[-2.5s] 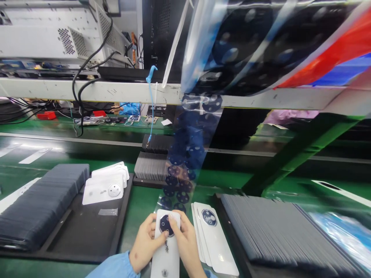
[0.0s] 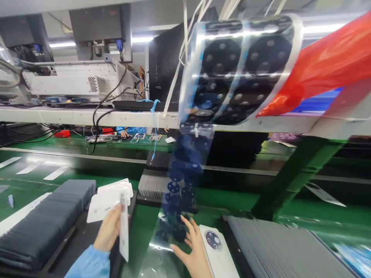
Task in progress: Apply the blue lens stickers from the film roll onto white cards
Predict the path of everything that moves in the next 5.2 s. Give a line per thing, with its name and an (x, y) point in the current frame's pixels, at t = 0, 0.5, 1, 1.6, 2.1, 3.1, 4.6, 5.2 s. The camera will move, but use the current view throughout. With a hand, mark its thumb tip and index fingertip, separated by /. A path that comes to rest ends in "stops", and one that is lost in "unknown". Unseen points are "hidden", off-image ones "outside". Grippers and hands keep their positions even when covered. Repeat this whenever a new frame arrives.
white card: (123, 225) (151, 253) (148, 255) (147, 241) (173, 262) (173, 265) (169, 266) (219, 261)
round blue lens sticker: hidden hidden hidden (175, 246) (172, 243) (172, 244) (169, 243) (217, 240)
left hand: (124, 205)/(126, 206) (157, 229)/(162, 237) (157, 229)/(159, 234) (143, 217)/(146, 222) (167, 243)/(168, 233) (167, 244)/(165, 234) (168, 241)/(164, 240) (117, 206)/(117, 203)
right hand: (178, 240)/(183, 219) (168, 245)/(166, 225) (168, 248)/(160, 244) (174, 242)/(179, 244) (174, 239)/(178, 243) (173, 240)/(176, 244) (172, 244)/(173, 223) (218, 229)/(218, 222)

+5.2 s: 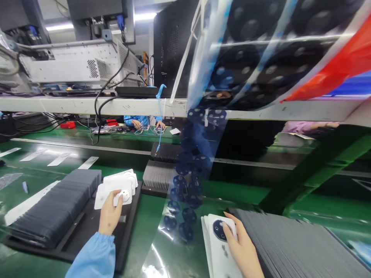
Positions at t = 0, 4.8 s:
white card: (112, 195) (231, 256)
left hand: (122, 195)/(121, 192) (120, 187)/(123, 186)
right hand: (223, 220)/(223, 213) (252, 171)/(251, 167)

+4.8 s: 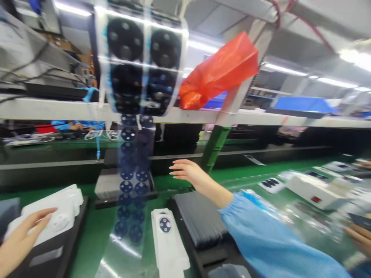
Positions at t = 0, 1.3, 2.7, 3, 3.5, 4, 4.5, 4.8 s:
white card: (44, 226) (96, 240) hidden (115, 247) (118, 265) (118, 268) (117, 270) (117, 271)
round blue lens sticker: hidden (130, 234) hidden (123, 242) (122, 242) stops
left hand: (48, 216)/(55, 214) (101, 228)/(106, 227) unknown
right hand: (176, 164)/(174, 161) (131, 237)/(124, 233) unknown

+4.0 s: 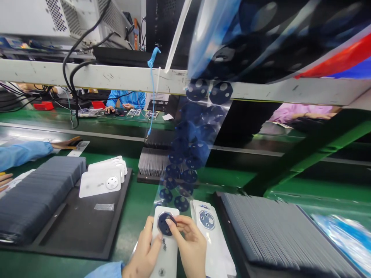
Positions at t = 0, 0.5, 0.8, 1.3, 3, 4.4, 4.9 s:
white card: (165, 243) (164, 245) (164, 246) (164, 246) (162, 239) (215, 239) (215, 239)
white card: (100, 182) (100, 182) (100, 182) (100, 182) (100, 182) (139, 216) (151, 237)
round blue lens sticker: (167, 223) (167, 223) (167, 224) (167, 223) (161, 216) (208, 216) (208, 216)
left hand: (162, 230)/(163, 225) (161, 230)/(164, 225) (162, 230)/(164, 226) (161, 231)/(164, 224) (156, 217)/(157, 212) (140, 190)/(141, 195) (155, 206)/(158, 207)
right hand: (170, 221)/(173, 220) (169, 221)/(172, 220) (170, 222)/(173, 220) (170, 222)/(172, 220) (165, 223)/(166, 208) (182, 219)/(196, 202) (171, 220)/(165, 206)

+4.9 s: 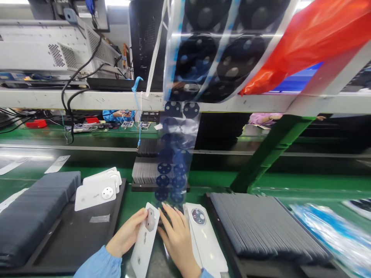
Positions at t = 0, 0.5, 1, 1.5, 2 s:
white card: (145, 240) (142, 233) (154, 242) stops
left hand: (148, 211)/(152, 212) (140, 205)/(142, 211) (150, 216)/(156, 215) (152, 221)/(159, 215) (153, 221)/(160, 215)
right hand: (164, 223)/(158, 210) (157, 233)/(159, 235) (161, 223)/(165, 217) (159, 225)/(163, 223) (159, 226)/(163, 223)

